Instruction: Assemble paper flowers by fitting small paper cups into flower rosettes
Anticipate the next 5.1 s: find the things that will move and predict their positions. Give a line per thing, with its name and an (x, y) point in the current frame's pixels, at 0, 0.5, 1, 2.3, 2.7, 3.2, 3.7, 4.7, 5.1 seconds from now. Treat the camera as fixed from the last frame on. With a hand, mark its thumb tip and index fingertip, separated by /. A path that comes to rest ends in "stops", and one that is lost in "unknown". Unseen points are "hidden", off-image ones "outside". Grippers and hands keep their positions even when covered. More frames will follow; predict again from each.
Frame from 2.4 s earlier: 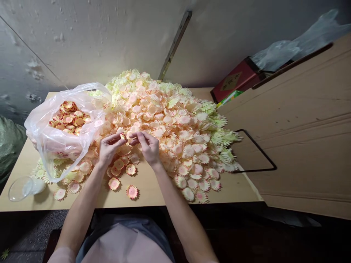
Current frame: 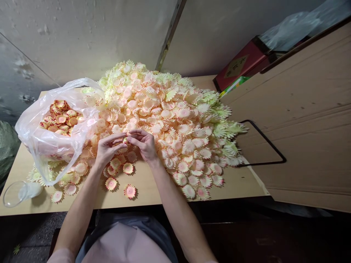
pink paper flower stack with red tips: (126, 140) (126, 139) (125, 136) (127, 140) (125, 138) (122, 137) (123, 140) (109, 124) (133, 172)
thin pale pink paper flower stack: hidden hidden hidden hidden hidden hidden hidden (137, 167) (145, 151)
left hand: (127, 147)/(125, 135) (127, 147)/(125, 135) (125, 142)/(122, 134) (127, 148)/(124, 140) (127, 146)/(124, 134) (122, 139)/(118, 133) (124, 143)/(121, 136) (111, 124)/(109, 120) (137, 176)/(138, 172)
right hand: (128, 139)/(130, 134) (130, 139)/(134, 135) (131, 138)/(136, 136) (131, 136)/(131, 141) (127, 140)/(128, 142) (126, 139)/(127, 142) (128, 139)/(129, 146) (136, 170)/(141, 185) (147, 149)/(151, 162)

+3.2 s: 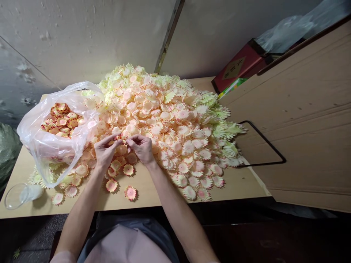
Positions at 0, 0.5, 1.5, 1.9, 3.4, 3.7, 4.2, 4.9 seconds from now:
pink paper flower stack with red tips: (122, 139) (123, 142) (109, 127) (134, 173) (140, 176) stops
thin pale pink paper flower stack: hidden hidden (137, 169) (145, 153) (124, 132) (124, 133) (124, 134) (125, 139)
left hand: (122, 141)/(118, 135) (124, 145)/(121, 138) (111, 126)/(109, 123) (137, 177)/(139, 174) (121, 137)/(122, 133) (121, 137)/(121, 134) (122, 137)/(123, 135) (126, 143)/(125, 141)
right hand: (126, 140)/(127, 143) (128, 141)/(129, 148) (136, 171)/(141, 187) (147, 151)/(151, 164) (127, 135)/(125, 131) (127, 135)/(126, 139) (128, 133)/(133, 145) (125, 138)/(135, 148)

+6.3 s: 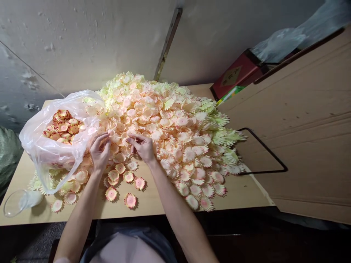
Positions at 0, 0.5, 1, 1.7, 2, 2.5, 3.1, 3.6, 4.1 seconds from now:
thin pale pink paper flower stack: (130, 135) (127, 140) (124, 140) (124, 143) (124, 145) (121, 144) (134, 136) (123, 143) (120, 144)
left hand: (111, 141)/(110, 136) (116, 144)/(118, 142) (123, 146)/(123, 142) (124, 148)/(123, 145) (125, 150)/(125, 150) (119, 145)/(119, 145) (108, 142)/(108, 140) (121, 145)/(122, 143) (119, 145)/(121, 145)
right hand: (128, 139)/(127, 136) (127, 141)/(130, 148) (126, 142)/(133, 150) (124, 147)/(134, 154) (123, 149)/(134, 154) (122, 147)/(127, 153) (133, 135)/(134, 143) (123, 145)/(130, 152) (122, 147)/(127, 153)

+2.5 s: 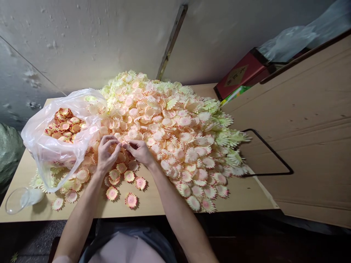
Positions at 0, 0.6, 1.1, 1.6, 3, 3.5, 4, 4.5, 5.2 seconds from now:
thin pale pink paper flower stack: (123, 143) (136, 135) (125, 142) (122, 143) (132, 137) (135, 148) (131, 141) (131, 141) (125, 143)
left hand: (121, 144)/(120, 145) (109, 141)/(109, 139) (122, 145)/(124, 143) (120, 144)/(123, 144) (90, 136)/(104, 124) (89, 138)/(109, 123) (96, 140)/(121, 130) (123, 148)/(123, 133) (125, 150)/(124, 141)
right hand: (124, 146)/(128, 152) (135, 135)/(136, 142) (125, 144)/(132, 151) (123, 146)/(128, 152) (130, 140)/(138, 148) (134, 146)/(132, 152) (136, 138)/(132, 138) (132, 143)/(128, 143) (126, 145)/(128, 144)

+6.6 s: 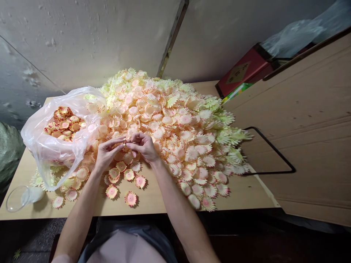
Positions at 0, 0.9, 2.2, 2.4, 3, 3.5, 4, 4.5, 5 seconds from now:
thin pale pink paper flower stack: (124, 142) (117, 138) (122, 141) (122, 140) (111, 145) (124, 143) (123, 140) (116, 143) (123, 139)
left hand: (124, 147)/(124, 141) (115, 140)/(114, 140) (121, 144)/(116, 140) (120, 144)/(114, 141) (108, 141)/(105, 138) (123, 145)/(118, 141) (121, 145)/(116, 142) (116, 144)/(109, 142) (119, 142)/(117, 139)
right hand: (127, 146)/(133, 143) (135, 138)/(142, 137) (128, 143)/(135, 143) (129, 141)/(136, 142) (138, 134)/(144, 135) (127, 143)/(134, 142) (128, 142)/(135, 142) (135, 136)/(142, 137) (129, 140)/(137, 141)

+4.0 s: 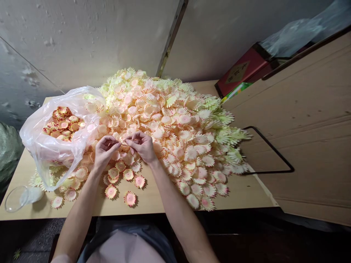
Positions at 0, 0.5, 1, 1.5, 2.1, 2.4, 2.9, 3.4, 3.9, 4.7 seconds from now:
pink paper flower stack with red tips: (139, 181) (139, 181) (139, 181) (139, 181) (139, 181) (139, 181) (139, 181) (139, 181) (132, 158) (126, 145)
thin pale pink paper flower stack: (122, 140) (115, 143) (122, 139) (122, 141) (116, 140) (115, 140) hidden hidden hidden hidden
left hand: (120, 145)/(115, 142) (115, 144)/(108, 142) (118, 142)/(116, 139) (120, 143)/(117, 141) (118, 143)/(111, 144) (115, 143)/(111, 141) (110, 141)/(108, 137) (112, 142)/(110, 138) (123, 151)/(123, 146) (126, 152)/(126, 144)
right hand: (127, 141)/(134, 141) (134, 136)/(141, 137) (128, 140)/(136, 141) (126, 141)/(134, 143) (131, 136)/(139, 139) (130, 136)/(136, 138) (131, 135)/(134, 133) (128, 155)/(130, 154) (134, 156)/(137, 154) (129, 147)/(134, 144)

